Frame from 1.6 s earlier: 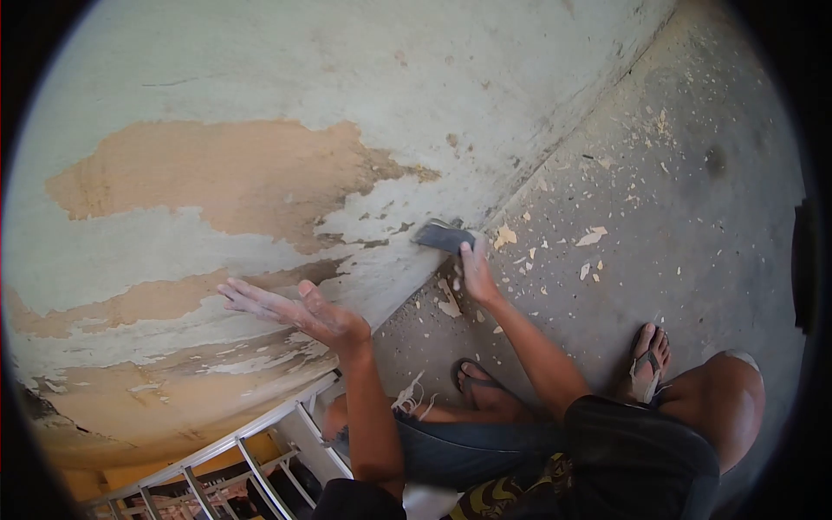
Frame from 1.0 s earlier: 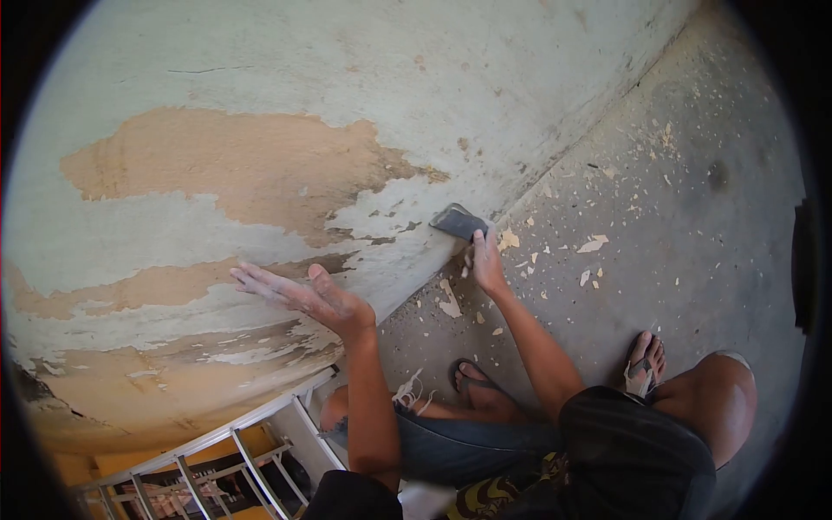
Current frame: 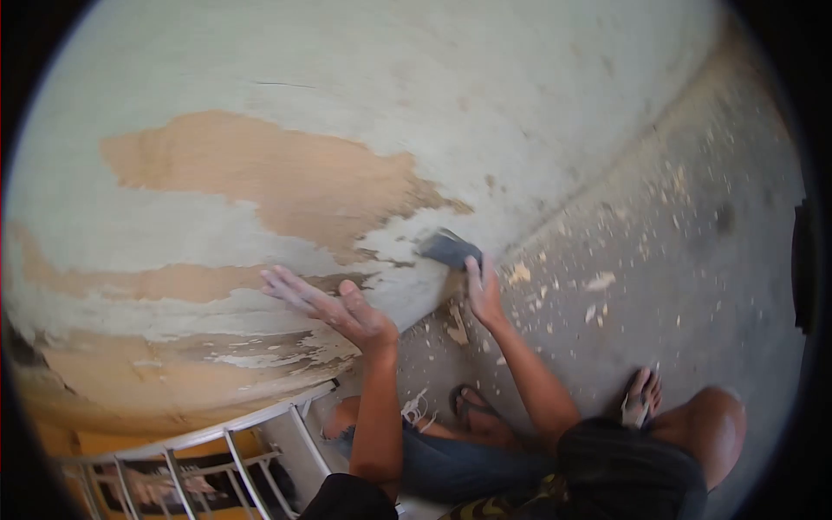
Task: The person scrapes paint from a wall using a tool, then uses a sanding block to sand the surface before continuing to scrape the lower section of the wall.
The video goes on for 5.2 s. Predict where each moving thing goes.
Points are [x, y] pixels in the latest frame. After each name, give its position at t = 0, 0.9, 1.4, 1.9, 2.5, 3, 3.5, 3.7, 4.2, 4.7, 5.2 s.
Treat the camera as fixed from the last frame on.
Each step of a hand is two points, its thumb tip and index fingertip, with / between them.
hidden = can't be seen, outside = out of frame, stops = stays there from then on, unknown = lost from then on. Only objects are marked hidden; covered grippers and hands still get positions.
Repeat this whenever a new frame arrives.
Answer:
dark metal paint scraper: [452, 251] [409, 244] [433, 256] [400, 259] [413, 285] [399, 293] [402, 304] [388, 307] [401, 298] [401, 295] [423, 299]
left hand: [348, 282]/[276, 269] [343, 290]/[279, 264] [333, 285]/[269, 259] [331, 291]/[268, 266] [281, 309]/[221, 299] [292, 313]/[227, 301] [272, 327]/[209, 319] [270, 330]/[211, 321] [266, 336]/[209, 321] [294, 298]/[234, 286] [296, 289]/[237, 277]
right hand: [469, 260]/[471, 254] [439, 259]/[440, 260] [451, 264]/[454, 267] [429, 270]/[432, 262] [427, 293]/[435, 289] [420, 301]/[429, 290] [416, 311]/[424, 303] [406, 315]/[414, 307] [415, 305]/[420, 300] [417, 303]/[422, 298] [432, 303]/[438, 296]

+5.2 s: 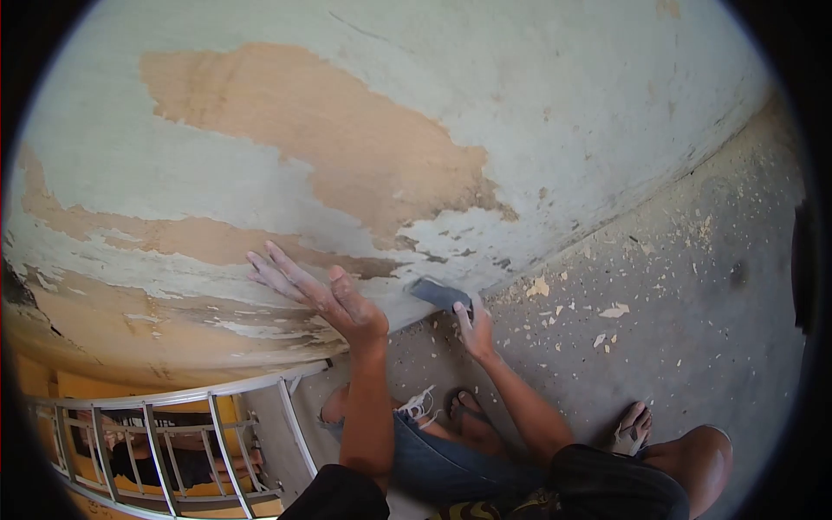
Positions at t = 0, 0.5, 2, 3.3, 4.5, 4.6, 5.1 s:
dark metal paint scraper: [443, 296] [440, 288] [478, 294] [469, 297] [464, 291] [477, 289] [475, 290]
left hand: [336, 268]/[267, 244] [328, 275]/[261, 251] [336, 278]/[263, 248] [336, 275]/[264, 248] [340, 285]/[263, 257] stops
right hand: [453, 302]/[459, 297] [459, 297]/[464, 296] [488, 298]/[492, 293] [481, 298]/[485, 291] [486, 294]/[489, 290] [492, 295]/[495, 291] [491, 293]/[496, 287]

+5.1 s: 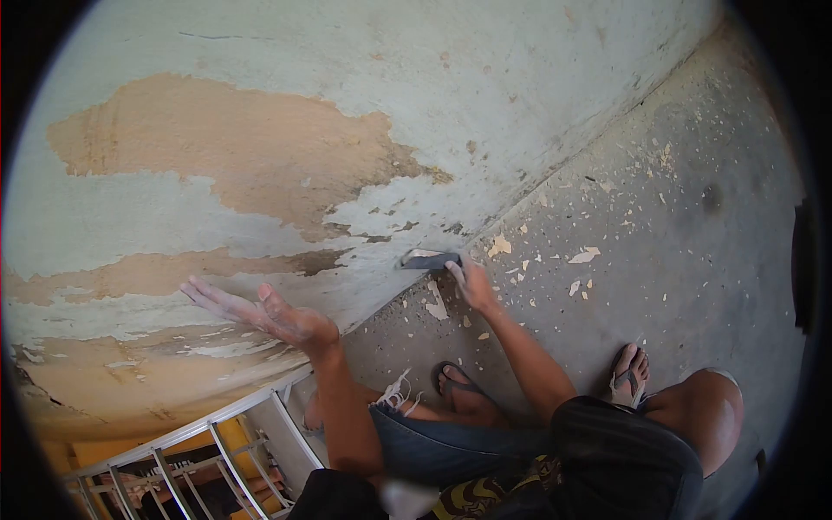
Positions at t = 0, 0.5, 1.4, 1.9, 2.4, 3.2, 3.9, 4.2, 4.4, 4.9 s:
dark metal paint scraper: [433, 261] [443, 258] [426, 255] [437, 262] [419, 260] [439, 257] [443, 254] [438, 249] [421, 244] [436, 248]
left hand: [263, 287]/[192, 277] [261, 290]/[191, 279] [344, 265]/[269, 248] [374, 241]/[290, 233] [385, 230]/[288, 230] stops

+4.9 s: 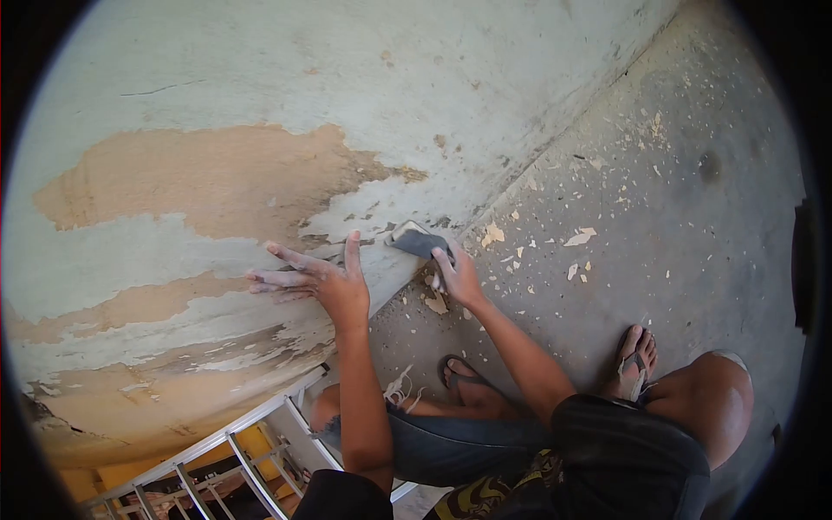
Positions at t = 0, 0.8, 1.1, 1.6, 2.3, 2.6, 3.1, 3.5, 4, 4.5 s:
dark metal paint scraper: [424, 244] [411, 251] [406, 247] [424, 242] [421, 248] [425, 259] [404, 260] [411, 269] [417, 267] [429, 248]
left hand: [358, 233]/[265, 247] [349, 235]/[265, 247] [347, 237]/[266, 246] stops
right hand: [433, 248]/[432, 244] [432, 259]/[433, 260] [428, 256]/[429, 255] [436, 246]/[439, 241] [434, 252]/[437, 248] [434, 263]/[432, 262] [414, 271]/[409, 276] [419, 278]/[411, 285] [420, 277]/[405, 285] [422, 266]/[398, 277]

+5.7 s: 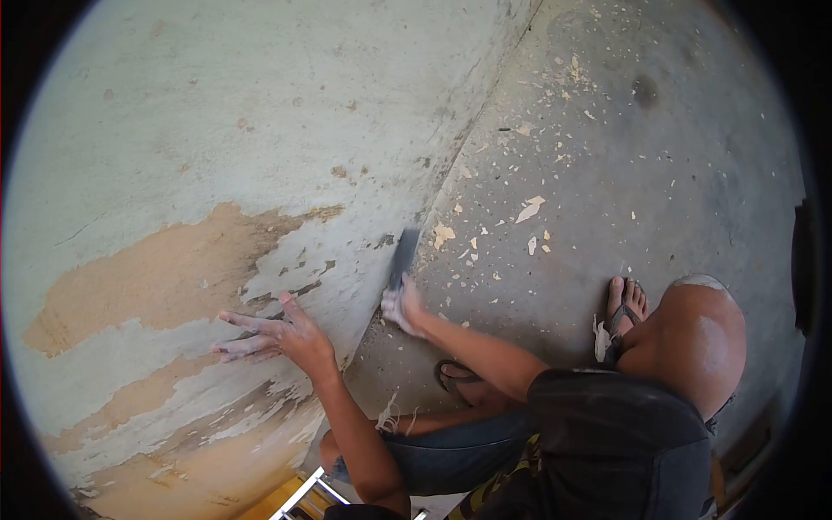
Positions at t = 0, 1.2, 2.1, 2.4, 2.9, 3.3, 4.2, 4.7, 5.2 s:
dark metal paint scraper: [403, 260] [410, 238] [409, 236] [411, 230] [421, 214] [424, 201] [403, 238] [398, 243] [410, 212]
left hand: [282, 289]/[217, 320] [280, 286]/[215, 319] [277, 284]/[216, 320] [276, 285]/[214, 322] [275, 288]/[216, 319] [373, 276]/[300, 271] [388, 267]/[339, 247] unknown
right hand: [401, 275]/[383, 293] [409, 256]/[390, 271] [409, 255]/[392, 271] [410, 247]/[391, 260] [421, 237]/[405, 256] [424, 223]/[405, 240] [406, 248]/[392, 262] [403, 257]/[396, 261] [409, 237]/[393, 250]

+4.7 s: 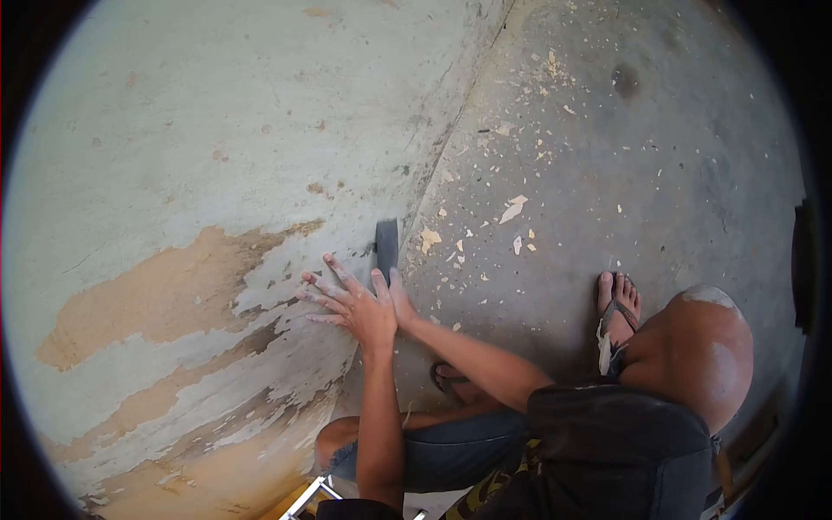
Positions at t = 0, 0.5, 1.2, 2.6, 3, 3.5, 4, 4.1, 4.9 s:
dark metal paint scraper: [386, 250] [395, 219] [378, 243] [379, 239] [378, 243] [371, 242] [383, 209] [377, 230] [377, 235]
right hand: [390, 263]/[385, 267] [395, 243]/[381, 256] [379, 263]/[380, 258] [383, 254]/[379, 257] [380, 258]/[379, 264] [372, 257]/[370, 260] [381, 239]/[377, 244] [375, 256]/[375, 256] [376, 257]/[372, 261]

